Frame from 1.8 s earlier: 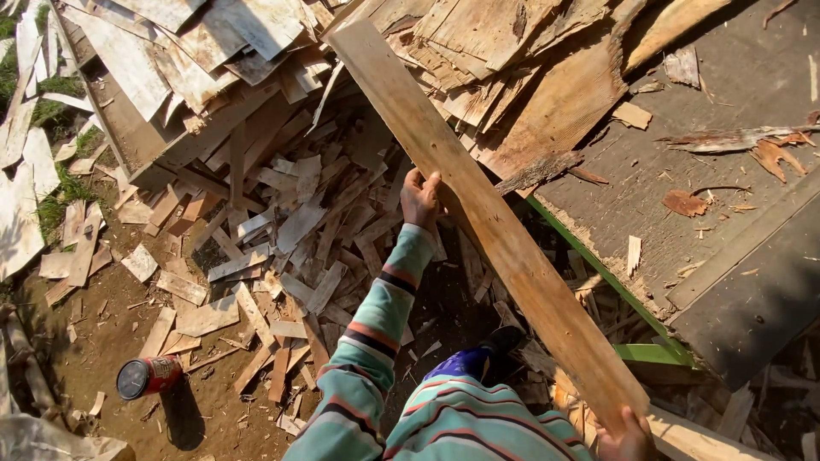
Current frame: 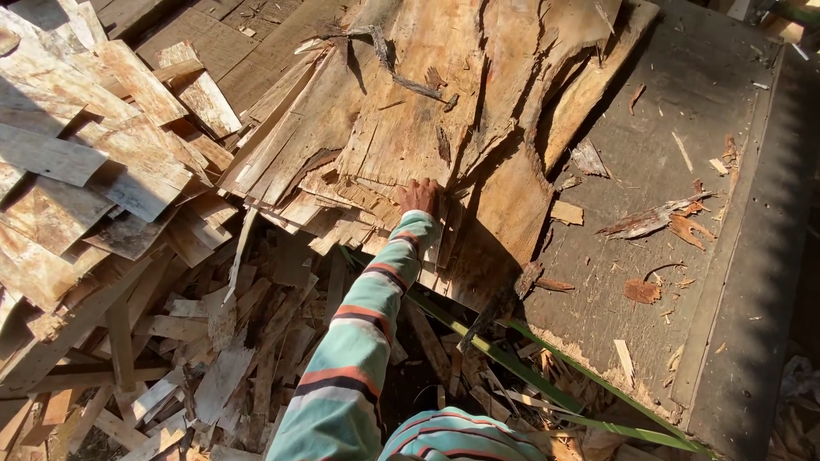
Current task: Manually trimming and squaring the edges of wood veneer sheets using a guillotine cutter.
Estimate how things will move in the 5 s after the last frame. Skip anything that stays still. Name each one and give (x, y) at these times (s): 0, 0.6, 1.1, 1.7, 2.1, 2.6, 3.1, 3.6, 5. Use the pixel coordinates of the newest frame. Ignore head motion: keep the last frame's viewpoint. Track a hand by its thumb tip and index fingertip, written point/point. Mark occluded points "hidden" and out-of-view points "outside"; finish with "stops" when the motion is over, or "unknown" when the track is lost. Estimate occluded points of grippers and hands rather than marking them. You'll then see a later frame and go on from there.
long veneer sheet with one straight edge: (429, 70) (458, 115) (461, 131) (473, 112) (473, 112) (473, 112) (473, 112) (452, 133) (460, 158)
bent dark bark strip: (384, 54) (384, 54) (384, 54) (401, 57) (384, 54) (398, 93) (497, 156) hidden hidden
left hand: (431, 196)/(432, 179) (494, 278)/(505, 260) (405, 183)/(372, 168) (367, 87)/(352, 88) (376, 100)/(376, 103) (408, 172)/(406, 173) (462, 238)/(466, 226) (383, 268)/(379, 265) (401, 272)/(406, 269)

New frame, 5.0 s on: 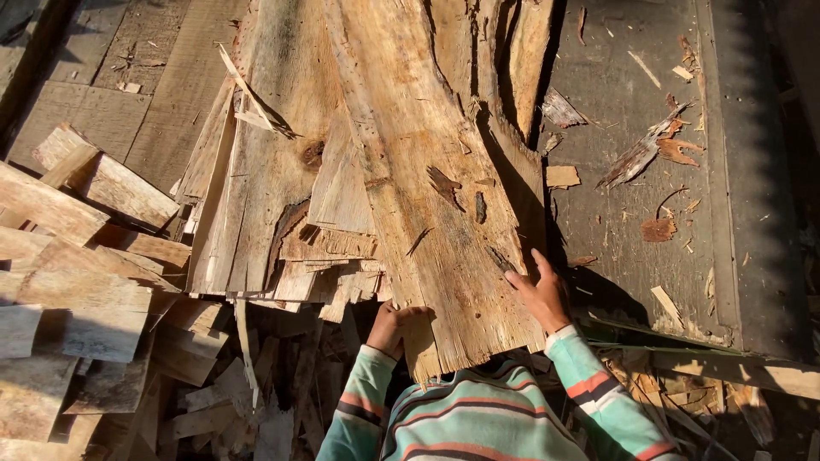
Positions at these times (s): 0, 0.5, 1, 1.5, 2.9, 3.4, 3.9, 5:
long veneer sheet with one straight edge: (416, 147) (407, 154) (384, 167) (357, 151) (389, 173) (422, 177) (534, 162) (669, 129)
long grey bark piece: (638, 154) (638, 154) (645, 151) (744, 94) hidden hidden hidden hidden
small brown bark sliver: (501, 262) (513, 278) (582, 228) stops
left hand: (415, 309)/(418, 303) (402, 300)/(400, 299) (366, 314)/(368, 309) (376, 310)/(366, 310) (376, 308)/(378, 305) (413, 371)/(411, 359) (541, 382)/(545, 377) (611, 276)/(616, 273)
right hand: (512, 271)/(535, 249) (514, 255)/(524, 242) (610, 184)/(645, 180) (711, 146)/(714, 136) (554, 258)/(550, 253) (503, 365)/(503, 341) (636, 388)/(628, 355) (753, 351)/(743, 328)

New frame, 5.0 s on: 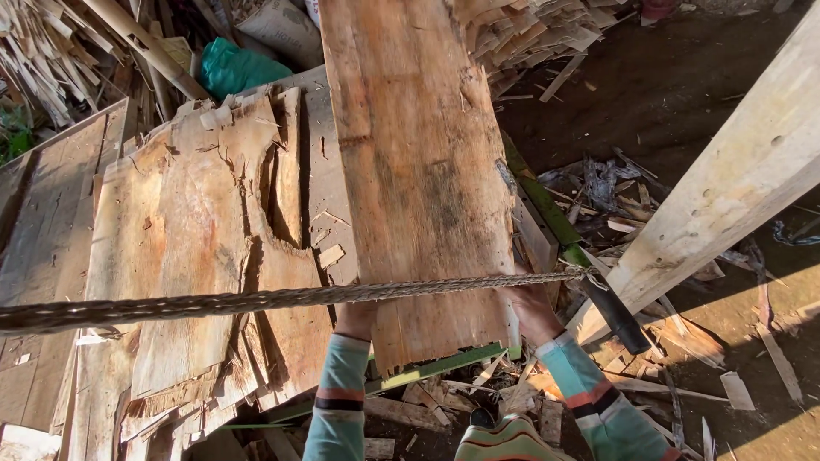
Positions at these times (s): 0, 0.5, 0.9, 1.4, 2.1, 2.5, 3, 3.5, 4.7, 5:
long veneer sheet with one straight edge: (416, 147) (454, 200) (445, 206) (444, 184) (442, 183) (451, 179) (442, 193) (436, 202) (433, 204) (433, 225)
guillotine blade arm with handle: (532, 192) (532, 192) (532, 192) (487, 147) (481, 162) (491, 155) (488, 168) (488, 165) (475, 183) (475, 183)
left hand: (359, 286)/(370, 280) (443, 347)/(448, 336) (455, 348)/(456, 343) (463, 317)/(461, 313) (464, 291)/(450, 287) (462, 280)/(453, 280) (447, 292)/(451, 293) (436, 327)/(440, 337) (406, 365)/(413, 362) (414, 350)/(422, 349)
right hand: (502, 285)/(501, 269) (537, 337)/(543, 322) (606, 299)/(583, 308) (584, 317)/(591, 312) (566, 330)/(573, 322) (582, 319)/(596, 318) (583, 338)/(597, 339) (602, 313)/(601, 324) (524, 328)/(516, 334) (517, 319)/(514, 321)

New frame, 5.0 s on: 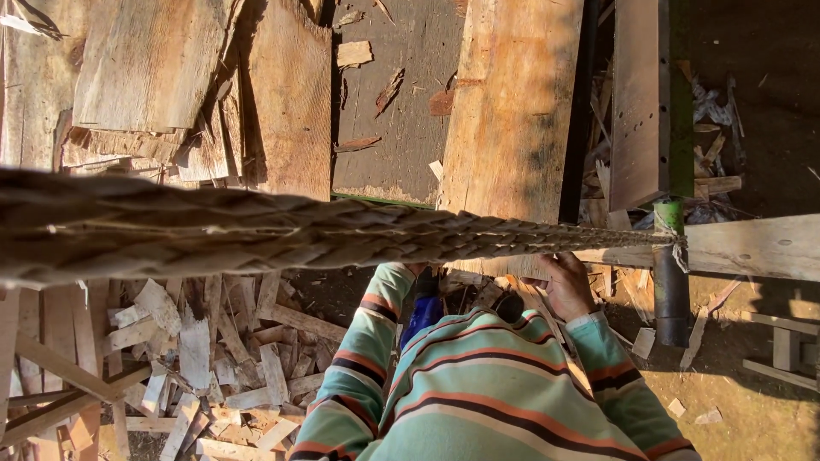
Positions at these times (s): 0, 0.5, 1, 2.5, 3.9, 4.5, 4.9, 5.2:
long veneer sheet with one straight edge: (512, 109) (536, 126) (537, 108) (432, 43) (355, 83) (340, 84) (336, 88) (330, 95)
guillotine blade arm with handle: (651, 96) (651, 96) (651, 96) (719, 84) (655, 98) (640, 103) (639, 100) (640, 89)
left hand: (426, 237)/(430, 237) (444, 206)/(447, 210) (470, 152)/(470, 166) (421, 127)/(418, 135) (351, 127)/(353, 132) (351, 127)/(356, 139) (353, 127)/(356, 140) (354, 127)/(354, 145)
right hand: (545, 254)/(540, 254) (551, 266)/(550, 259) (528, 314)/(528, 292) (654, 286)/(648, 279) (613, 289)/(628, 285) (607, 291)/(629, 287) (604, 287)/(625, 284) (606, 284)/(628, 279)

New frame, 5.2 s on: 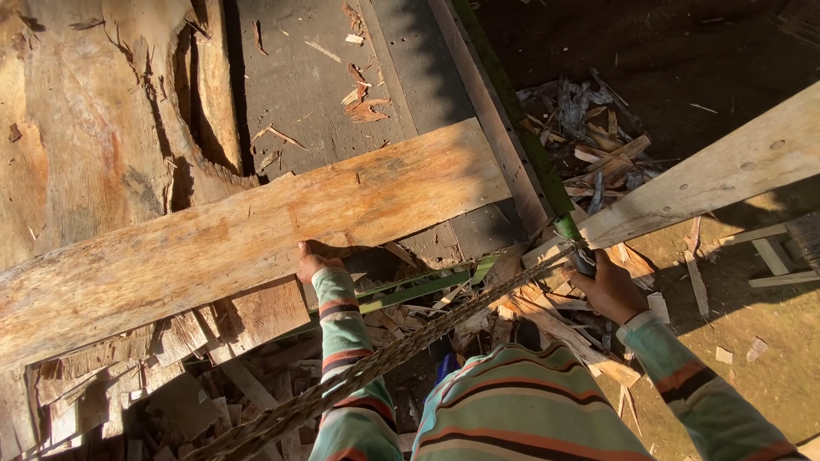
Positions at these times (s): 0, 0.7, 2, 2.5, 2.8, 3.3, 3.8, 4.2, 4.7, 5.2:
long veneer sheet with one straight edge: (250, 241) (254, 245) (271, 343) (145, 400) outside outside stops
ragged veneer sheet with orange stain: (90, 141) (90, 141) (90, 141) (90, 141) (90, 141) (90, 141) (90, 141) (90, 141) (101, 192) (108, 171)
guillotine blade arm with handle: (500, 115) (487, 142) (465, 69) stops
left hand: (296, 239)/(304, 254) (295, 250)/(303, 257) (327, 308)/(338, 306) (308, 294)/(316, 299) (189, 337)/(204, 345) outside (324, 405)/(328, 398) (257, 369)/(257, 360) (124, 310)/(86, 321) (114, 311)/(96, 310)
right hand: (570, 273)/(587, 259) (550, 300)/(563, 293) unknown

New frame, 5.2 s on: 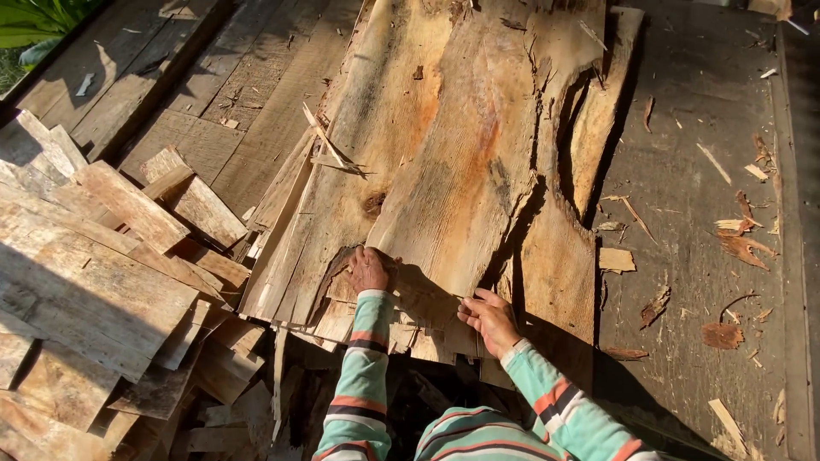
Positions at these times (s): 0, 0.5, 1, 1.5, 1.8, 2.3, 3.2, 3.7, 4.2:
ragged veneer sheet with orange stain: (468, 147) (479, 161) (587, 182) (765, 240) (773, 311) (769, 354) outside outside outside
left hand: (382, 264)/(368, 252) (430, 246)/(416, 231) (562, 280)/(550, 257) (651, 308)/(670, 318) (729, 429)/(712, 428) (685, 426)/(664, 411) (749, 452)/(735, 447) outside outside
right hand: (468, 299)/(472, 290) (456, 319)/(487, 274) (645, 306)/(648, 302) outside outside outside outside outside outside

